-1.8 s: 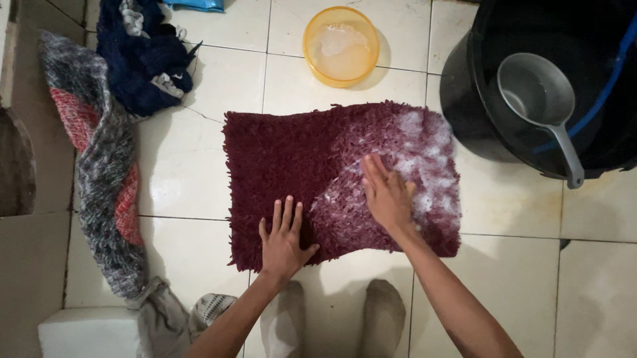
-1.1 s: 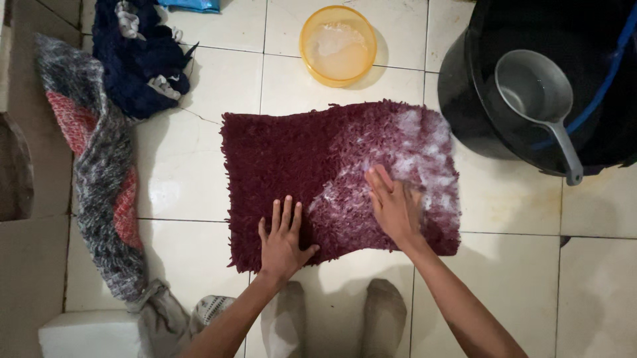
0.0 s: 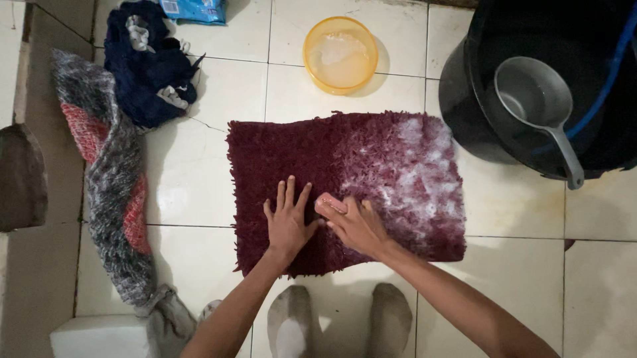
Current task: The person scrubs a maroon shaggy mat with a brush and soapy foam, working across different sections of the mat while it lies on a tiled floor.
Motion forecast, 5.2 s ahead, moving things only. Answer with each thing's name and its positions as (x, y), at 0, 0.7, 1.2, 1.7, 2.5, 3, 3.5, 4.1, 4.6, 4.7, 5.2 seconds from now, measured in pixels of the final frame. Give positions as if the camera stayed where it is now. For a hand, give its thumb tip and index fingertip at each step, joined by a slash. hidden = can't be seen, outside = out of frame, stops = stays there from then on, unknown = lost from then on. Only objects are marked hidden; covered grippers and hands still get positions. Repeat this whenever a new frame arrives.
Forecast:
pink scrubbing brush: (331, 205) (347, 186) (341, 193) (323, 209) (362, 149) (361, 150) (351, 155) (376, 149) (340, 176) (381, 154) (330, 190)
right hand: (333, 223)/(320, 202) (344, 196)/(333, 178) (336, 199)/(324, 190) (321, 225)/(308, 206) (353, 163)/(353, 138) (355, 163)/(342, 159) (353, 175)/(341, 173) (367, 153)/(365, 142) (337, 177)/(331, 169) (372, 157)/(368, 152) (320, 200)/(310, 184)

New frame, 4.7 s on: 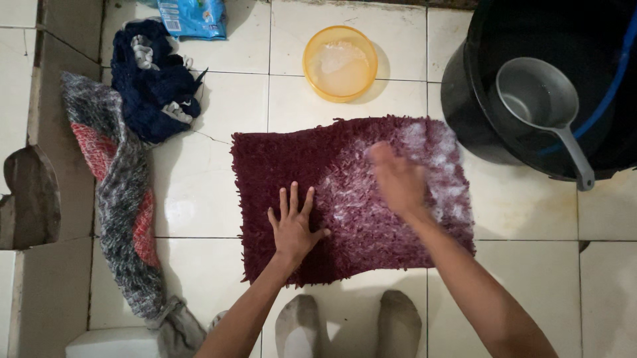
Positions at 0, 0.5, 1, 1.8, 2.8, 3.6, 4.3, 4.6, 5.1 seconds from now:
pink scrubbing brush: (383, 155) (333, 193) (344, 184) (386, 178) (359, 151) (325, 183) (340, 149) (322, 173) (320, 173)
left hand: (328, 235)/(310, 188) (327, 236)/(310, 188) (327, 236)/(310, 188) (326, 248)/(308, 193) (318, 206)/(309, 173) (318, 207)/(309, 172) (320, 207)/(309, 172) (319, 207)/(309, 175) (319, 208)/(309, 179)
right hand: (375, 159)/(370, 154) (324, 203)/(314, 187) (344, 192)/(334, 182) (379, 197)/(380, 169) (352, 169)/(350, 143) (318, 202)/(306, 182) (342, 161)/(329, 153) (319, 191)/(306, 175) (320, 181)/(315, 172)

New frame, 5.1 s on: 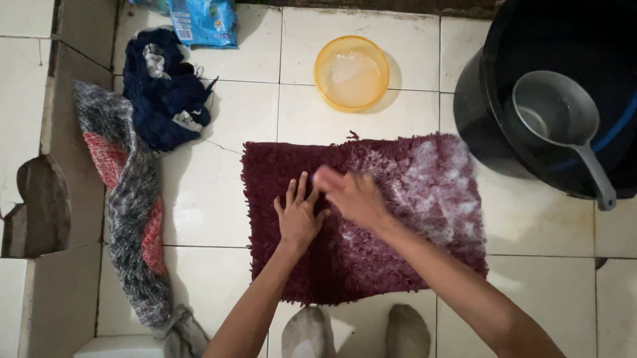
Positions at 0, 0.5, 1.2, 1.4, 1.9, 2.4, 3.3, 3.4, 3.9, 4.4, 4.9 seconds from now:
pink scrubbing brush: (329, 179) (342, 167) (343, 186) (407, 148) (351, 183) (339, 187) (357, 148) (340, 173) (356, 154) (360, 147) (361, 148)
right hand: (329, 187)/(324, 178) (340, 176)/(332, 161) (333, 195)/(327, 187) (393, 155)/(392, 142) (347, 201)/(325, 182) (331, 203)/(313, 182) (355, 158)/(347, 137) (346, 183)/(334, 172) (349, 170)/(343, 154) (355, 165)/(351, 140) (351, 153)/(349, 144)

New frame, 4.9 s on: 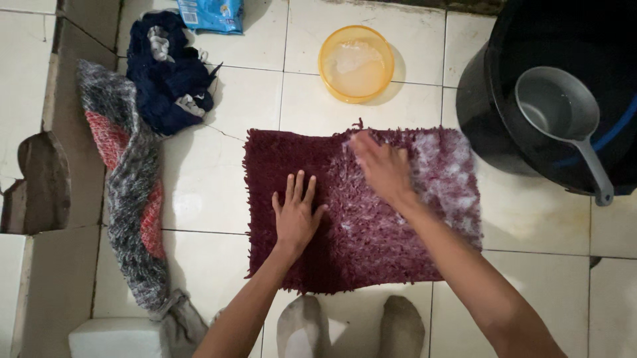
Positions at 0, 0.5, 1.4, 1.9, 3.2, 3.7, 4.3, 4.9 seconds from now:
pink scrubbing brush: (364, 144) (334, 170) (324, 166) (336, 148) (326, 203) (380, 172) (388, 160) (359, 163)
left hand: (325, 207)/(312, 177) (320, 216)/(308, 189) (319, 218)/(308, 190) (320, 218)/(308, 189) (316, 218)/(307, 188) (316, 222)/(309, 196) (317, 207)/(310, 178) (317, 233)/(302, 203)
right hand: (354, 149)/(352, 139) (339, 175)/(330, 174) (325, 177)/(322, 174) (335, 159)/(327, 157) (330, 210)/(326, 206) (372, 192)/(374, 163) (378, 176)/(383, 148) (353, 180)/(347, 156)

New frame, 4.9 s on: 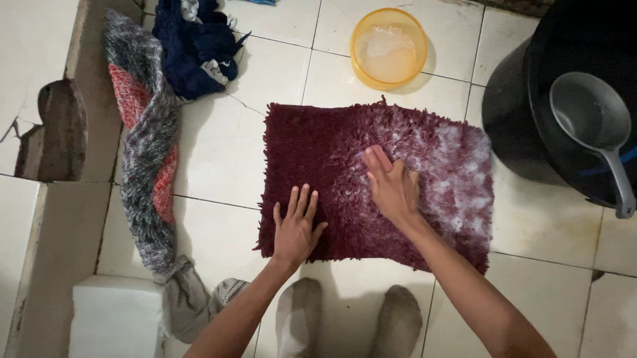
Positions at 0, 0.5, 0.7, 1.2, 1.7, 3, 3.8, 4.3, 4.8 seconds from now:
pink scrubbing brush: (378, 159) (370, 171) (362, 174) (377, 165) (379, 176) (387, 184) (340, 238) (378, 216) (389, 217)
left hand: (325, 224)/(315, 192) (324, 224)/(314, 192) (324, 224)/(314, 191) (326, 223)/(315, 192) (326, 223)/(315, 191) (326, 221)/(315, 189) (324, 223)/(314, 190) (330, 233)/(312, 192) (329, 241)/(311, 195)
right hand: (369, 175)/(367, 150) (366, 183)/(363, 168) (359, 189)/(355, 174) (370, 181)/(371, 155) (372, 193)/(371, 168) (377, 199)/(380, 174) (342, 250)/(335, 235) (368, 232)/(370, 209) (376, 230)/(377, 210)

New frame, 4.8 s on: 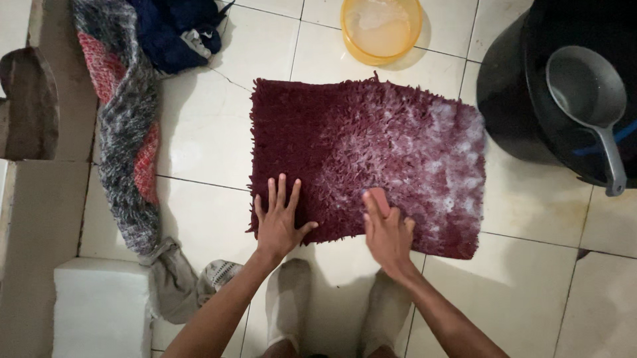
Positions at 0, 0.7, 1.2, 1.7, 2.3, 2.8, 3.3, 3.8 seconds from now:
pink scrubbing brush: (377, 202) (337, 227) (346, 216) (351, 198) (354, 190) (342, 179) (350, 163) (345, 175)
left hand: (317, 226)/(297, 180) (309, 214)/(296, 181) (311, 218)/(288, 183) (292, 227)/(259, 218) (277, 222)/(263, 221) (274, 226)/(255, 199) (272, 225)/(293, 201) (299, 221)/(292, 204)
right hand: (364, 215)/(365, 194) (333, 242)/(320, 224) (342, 234)/(335, 211) (345, 218)/(348, 191) (347, 205)/(344, 184) (333, 194)/(321, 175) (340, 175)/(336, 157) (337, 192)/(321, 177)

